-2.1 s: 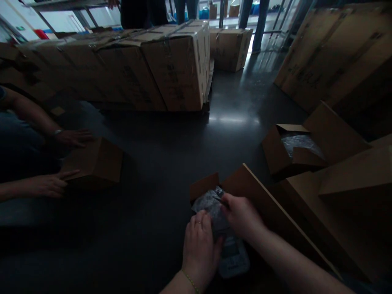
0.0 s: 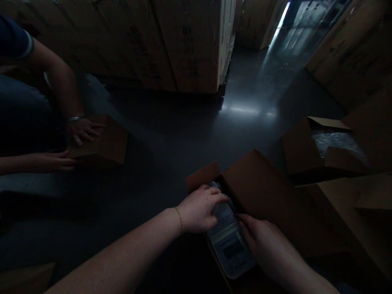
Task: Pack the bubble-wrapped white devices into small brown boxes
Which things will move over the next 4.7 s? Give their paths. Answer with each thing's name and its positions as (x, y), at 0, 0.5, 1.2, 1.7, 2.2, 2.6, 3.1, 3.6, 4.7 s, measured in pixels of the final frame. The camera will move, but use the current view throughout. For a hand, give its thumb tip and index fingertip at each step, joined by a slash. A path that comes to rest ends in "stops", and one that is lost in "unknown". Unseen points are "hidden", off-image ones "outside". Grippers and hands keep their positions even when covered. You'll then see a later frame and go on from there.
clear bubble wrap bag: (216, 189) (215, 187) (214, 198) stops
small black blade tool: (236, 216) (238, 219) (239, 214) (256, 228) (284, 251) (336, 235) (244, 215) (241, 218) (239, 218)
gray printed label strip: hidden hidden hidden (236, 215) (232, 218) (272, 214) (220, 225) (217, 218) (217, 217)
left hand: (214, 215)/(231, 201) (209, 215)/(231, 203) (231, 218)/(238, 215) (230, 228)/(227, 228) (216, 226)/(211, 216) (209, 231)/(201, 201) (202, 221)/(209, 213) (201, 222)/(208, 215) (202, 226)/(211, 209)
right hand: (241, 222)/(234, 225) (242, 224)/(240, 235) (243, 221)/(244, 230) (245, 249)/(230, 232) (254, 250)/(244, 238) (292, 224)/(289, 223) (232, 217)/(237, 224) (231, 217)/(234, 227) (228, 215)/(230, 223)

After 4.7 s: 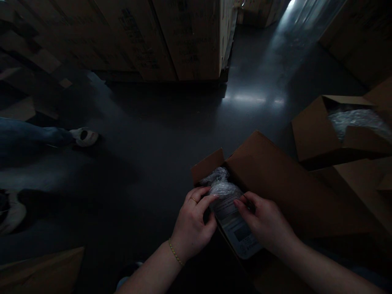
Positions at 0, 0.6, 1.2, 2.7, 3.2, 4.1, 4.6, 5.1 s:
small black blade tool: (248, 203) (247, 204) (249, 206) (246, 205) (246, 204) (245, 195) (245, 191) (242, 187)
left hand: (211, 212)/(218, 196) (214, 212)/(218, 197) (211, 212)/(217, 196) (209, 208)/(217, 198) (211, 208)/(218, 196) (226, 201)/(241, 179) (221, 201)/(240, 179) (237, 198)/(239, 185)
right hand: (236, 201)/(239, 209) (236, 200)/(238, 207) (239, 203)/(240, 210) (236, 202)/(238, 209) (236, 202)/(238, 208) (240, 196)/(244, 205) (239, 195)/(244, 203) (240, 194)/(249, 197)

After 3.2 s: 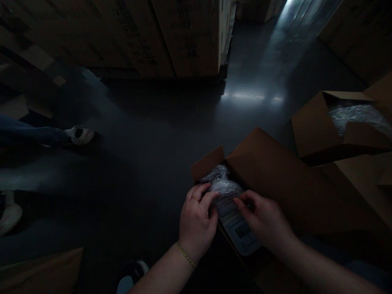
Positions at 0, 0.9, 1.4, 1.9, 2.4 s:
small black blade tool: (247, 202) (246, 192) (245, 188) (243, 184) (245, 193)
gray printed label strip: (225, 202) (233, 203) stops
left hand: (211, 206)/(219, 194) (227, 199)/(241, 176) (222, 199)/(240, 176) (238, 196)/(239, 183) (229, 215)/(237, 181)
right hand: (237, 199)/(238, 206) (241, 194)/(244, 202) (240, 193)/(245, 201) (241, 192)/(250, 195) (241, 204)/(248, 202)

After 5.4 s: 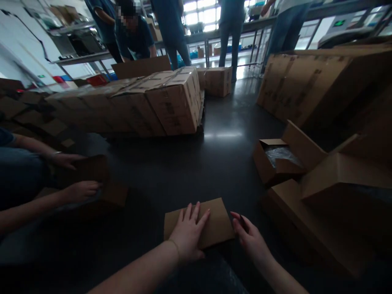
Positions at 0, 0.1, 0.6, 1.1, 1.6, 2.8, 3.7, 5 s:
small black blade tool: (243, 223) (241, 228) (247, 219) (253, 211) (227, 181) (222, 202) hidden (214, 198)
small brown cardboard box: (199, 226) (198, 222) (194, 226) (198, 223) (183, 220) (191, 237) (190, 234) (190, 234)
white device with display: hidden hidden (196, 235) (198, 231) (196, 220) (201, 242) (202, 232) (202, 232)
clear bubble wrap bag: hidden hidden (196, 234) (197, 230) (196, 219) (200, 240) (200, 233) (204, 204)
left hand: (200, 259)/(210, 210) (198, 257)/(209, 205) (180, 181)/(182, 179) (176, 254)/(175, 261) (184, 253)/(186, 260) (215, 215)/(211, 202) (191, 249)/(193, 251) (202, 216)/(199, 201)
right hand: (235, 217)/(231, 212) (233, 225)/(232, 218) (217, 238)/(222, 217) (242, 209)/(242, 214) (221, 180)/(220, 185) (220, 202)/(220, 201) unknown

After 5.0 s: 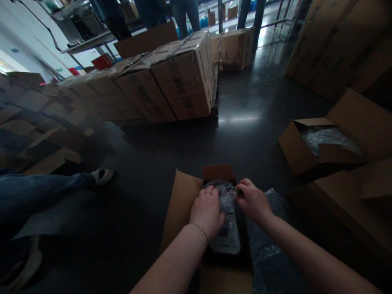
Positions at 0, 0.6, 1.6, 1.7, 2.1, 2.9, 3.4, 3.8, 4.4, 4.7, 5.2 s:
small black blade tool: (238, 192) (230, 190) (263, 196) (254, 198) (235, 206) (230, 208) (231, 207) (239, 215) (259, 223) (278, 230) (273, 208)
clear bubble wrap bag: (225, 198) (223, 194) (231, 187) (229, 190) (221, 195) (217, 194) stops
gray printed label strip: hidden hidden hidden hidden hidden hidden hidden (226, 210) (223, 203) (241, 210) (246, 211)
left hand: (224, 213)/(220, 196) (214, 193)/(224, 187) (223, 199)/(237, 191) (223, 199)/(234, 192) (217, 206)/(228, 195) (217, 208)/(228, 194) (218, 206)/(228, 199) (224, 212)/(226, 211) (209, 210)/(212, 207) (219, 210)/(218, 206) (218, 231)/(222, 226)
right hand: (237, 192)/(235, 192) (235, 200)/(229, 194) (255, 186)/(247, 191) (257, 197)/(250, 202) (239, 209)/(232, 207) (235, 216)/(232, 219) (234, 209)/(232, 215) (237, 243)/(228, 230) (236, 248)/(225, 232) (263, 233)/(258, 221) (261, 206)/(261, 210)

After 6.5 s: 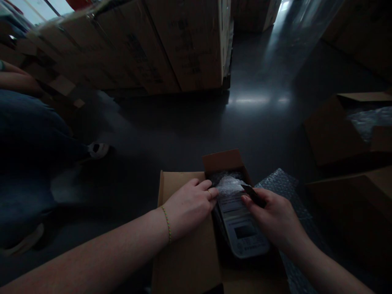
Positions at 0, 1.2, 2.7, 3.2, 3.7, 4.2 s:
gray printed label strip: (230, 194) (230, 196) (230, 195) (230, 195) (230, 197) (236, 199)
left hand: (214, 207)/(217, 203) (214, 211)/(222, 208) (213, 212)/(220, 207) (214, 211)/(222, 208) (215, 212)/(222, 207) (231, 203)/(232, 200)
right hand: (245, 197)/(241, 195) (245, 196)/(242, 196) (243, 196)/(241, 197) (243, 196)/(242, 200) (242, 196)/(242, 198) (248, 200)/(247, 203)

